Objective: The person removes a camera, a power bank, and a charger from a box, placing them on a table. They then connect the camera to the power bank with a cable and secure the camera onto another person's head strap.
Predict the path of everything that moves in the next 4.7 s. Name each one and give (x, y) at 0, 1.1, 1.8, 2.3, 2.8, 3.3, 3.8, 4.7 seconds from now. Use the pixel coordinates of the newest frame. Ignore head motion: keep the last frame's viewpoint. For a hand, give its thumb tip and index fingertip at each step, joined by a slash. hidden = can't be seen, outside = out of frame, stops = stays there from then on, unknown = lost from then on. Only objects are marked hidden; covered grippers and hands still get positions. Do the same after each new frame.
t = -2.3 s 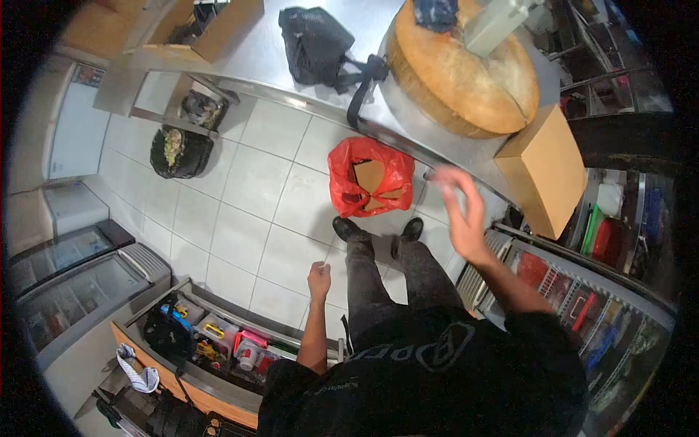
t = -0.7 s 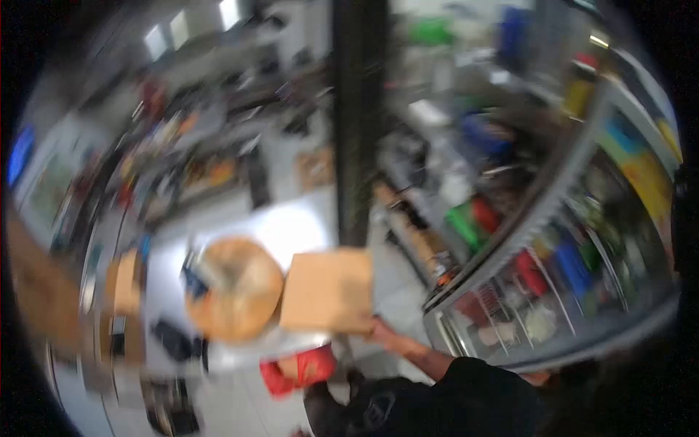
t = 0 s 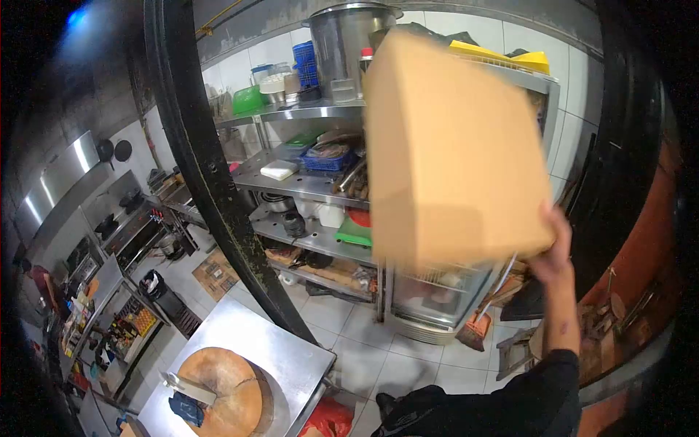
left hand: (327, 393)/(327, 394) outside outside outside unknown
right hand: (545, 205)/(517, 201) (491, 103)/(488, 74) outside outside unknown

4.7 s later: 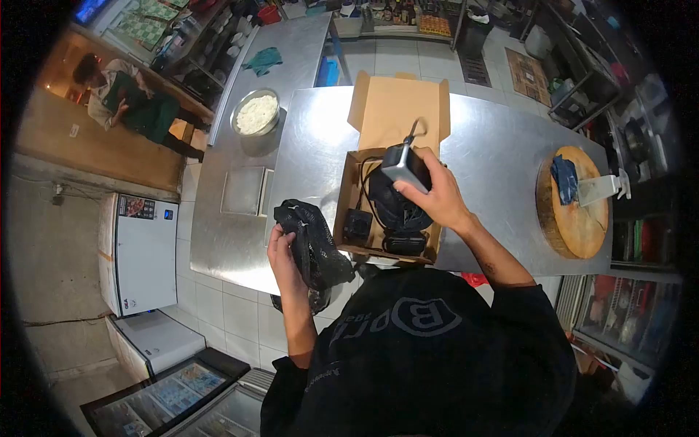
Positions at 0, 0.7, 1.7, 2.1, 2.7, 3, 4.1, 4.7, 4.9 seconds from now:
black waist bag: (312, 245) (315, 251) (357, 194) (345, 192) (346, 186) (329, 187) (307, 232) (304, 223) (306, 219)
silver power bank: (405, 169) (410, 177) (407, 225) (388, 226) (372, 204) (356, 209) hidden hidden hidden
left hand: (291, 230)/(293, 217) (291, 232)/(294, 221) (350, 204)/(332, 193) (348, 203)/(349, 195) (365, 232)/(345, 200) (347, 226)/(335, 200) (283, 200)/(298, 196) (289, 220)/(295, 219) (301, 225)/(294, 228)
right hand: (401, 180)/(409, 153) (404, 192)/(420, 161) (417, 221)/(410, 190) (382, 242)/(385, 213) (367, 213)/(361, 188) (364, 215)/(342, 196) (311, 210)/(287, 201) (384, 178)/(388, 174) (422, 169)/(430, 163)

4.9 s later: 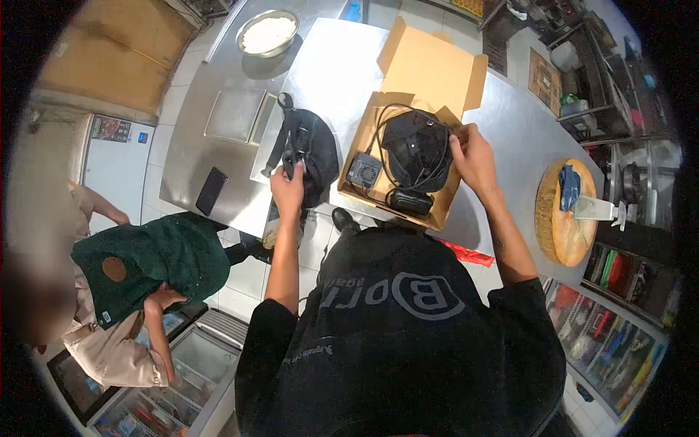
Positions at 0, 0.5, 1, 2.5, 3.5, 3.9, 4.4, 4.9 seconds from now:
black cap: (417, 149) (420, 150) (409, 137) (446, 132) (430, 133) (433, 133) (437, 134) (439, 142)
black rectangular camera: (410, 201) (410, 201) hidden (419, 156) (399, 167) (397, 170) (400, 176) (401, 178)
left hand: (301, 161)/(291, 163) (334, 164)/(322, 150) (408, 109)/(414, 109) (447, 189)/(448, 119) (412, 190)/(414, 132) (416, 194)/(411, 133) (412, 202)/(424, 139) (423, 206)/(425, 141)
right hand: (454, 133)/(462, 130) (437, 118)/(438, 117) (412, 190)/(406, 181) (446, 149)/(433, 150) (417, 148)/(402, 130) (418, 150)/(404, 137) (418, 158)/(420, 134) (419, 152)/(410, 146)

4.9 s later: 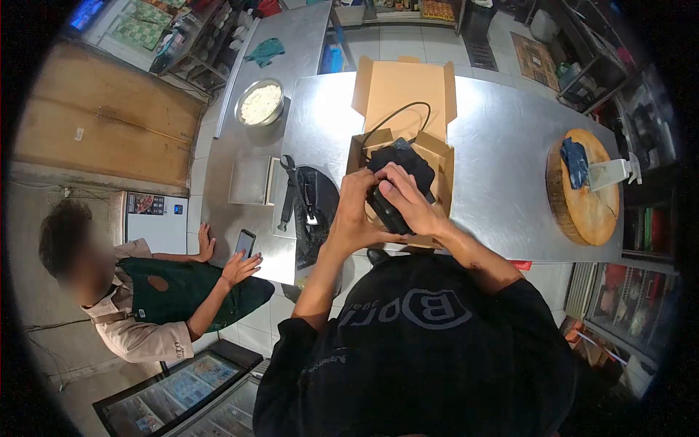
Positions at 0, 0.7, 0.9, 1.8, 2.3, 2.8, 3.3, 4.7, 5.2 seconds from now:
black cap: (403, 167) (401, 163) (381, 160) (401, 118) (276, 154) (171, 223) (154, 253) (139, 290) (80, 322)
black rectangular camera: (389, 209) (436, 147) (424, 157) (484, 109) (320, 202) (244, 252) (216, 272) hidden hidden
small square black device with cable: hidden hidden hidden (397, 157) (397, 157) (397, 157) (395, 155) (372, 153) (374, 176)
left hand: (403, 229)/(381, 172) (405, 206)/(385, 169) (425, 187)/(402, 163) (324, 100)/(376, 129) (245, 117)/(275, 102) (136, 237)/(139, 213) (111, 290)/(114, 276) (131, 299)/(117, 321) (258, 244)/(254, 241)
right hand: (382, 183)/(378, 179) (448, 109)/(417, 120) (433, 113)/(403, 129) (505, 26)/(433, 89) (347, 269)/(319, 245) (379, 149)/(372, 137) (408, 126)/(417, 113) (380, 153)/(385, 130) (384, 178)/(384, 151)

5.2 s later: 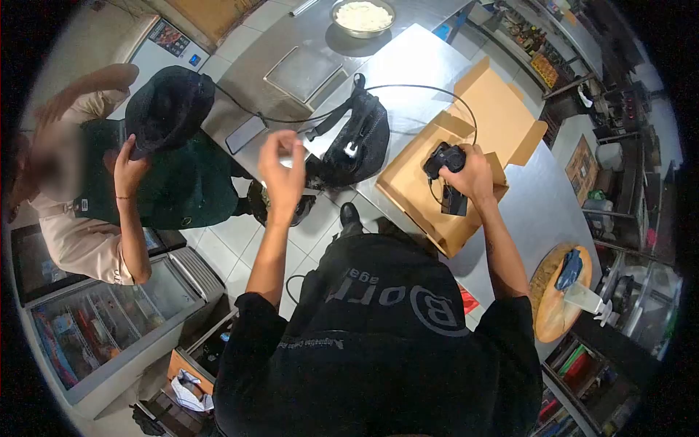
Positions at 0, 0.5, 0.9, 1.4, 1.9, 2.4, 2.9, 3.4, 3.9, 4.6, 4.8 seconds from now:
small square black device with cable: (450, 160) (450, 161) (453, 161) (450, 162) (439, 165) (426, 168) stops
left hand: (298, 139)/(293, 133) (334, 148)/(333, 146) (357, 133)/(345, 115) (344, 163)/(325, 149) (329, 162)/(323, 158) (324, 166)/(321, 166) (324, 165)/(324, 158) (324, 167)/(327, 165) stops
right hand: (445, 165)/(461, 145) (443, 169)/(460, 145) (442, 172)/(461, 144) (451, 154)/(461, 137) (376, 120)/(372, 87) (377, 115)/(373, 101) (362, 134)/(358, 104) (365, 114)/(365, 110) stops

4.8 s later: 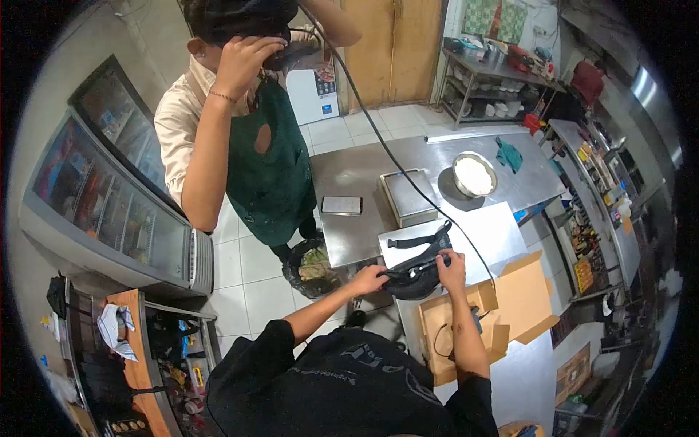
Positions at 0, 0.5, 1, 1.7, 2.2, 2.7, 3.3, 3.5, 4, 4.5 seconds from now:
black waist bag: (416, 274) (417, 274) (418, 274) (416, 275) (417, 275) (417, 276) (419, 275) (411, 276) (359, 244) (330, 231)
left hand: (388, 273)/(389, 274) (391, 275)/(390, 272) (390, 275)/(386, 275) (389, 275)/(386, 276) (389, 276)/(387, 277) (388, 273)/(384, 270) (395, 288)/(390, 283) (381, 289)/(379, 277) (319, 250)/(319, 250) (278, 236)/(276, 230)
right hand: (439, 255)/(442, 250) (438, 254)/(441, 249) (439, 254)/(442, 250) (437, 255)/(441, 250) (439, 254)/(442, 251) (447, 254)/(451, 249) (446, 246)/(452, 243) (447, 247)/(451, 247) (405, 221)/(404, 218) (370, 209)/(367, 203)

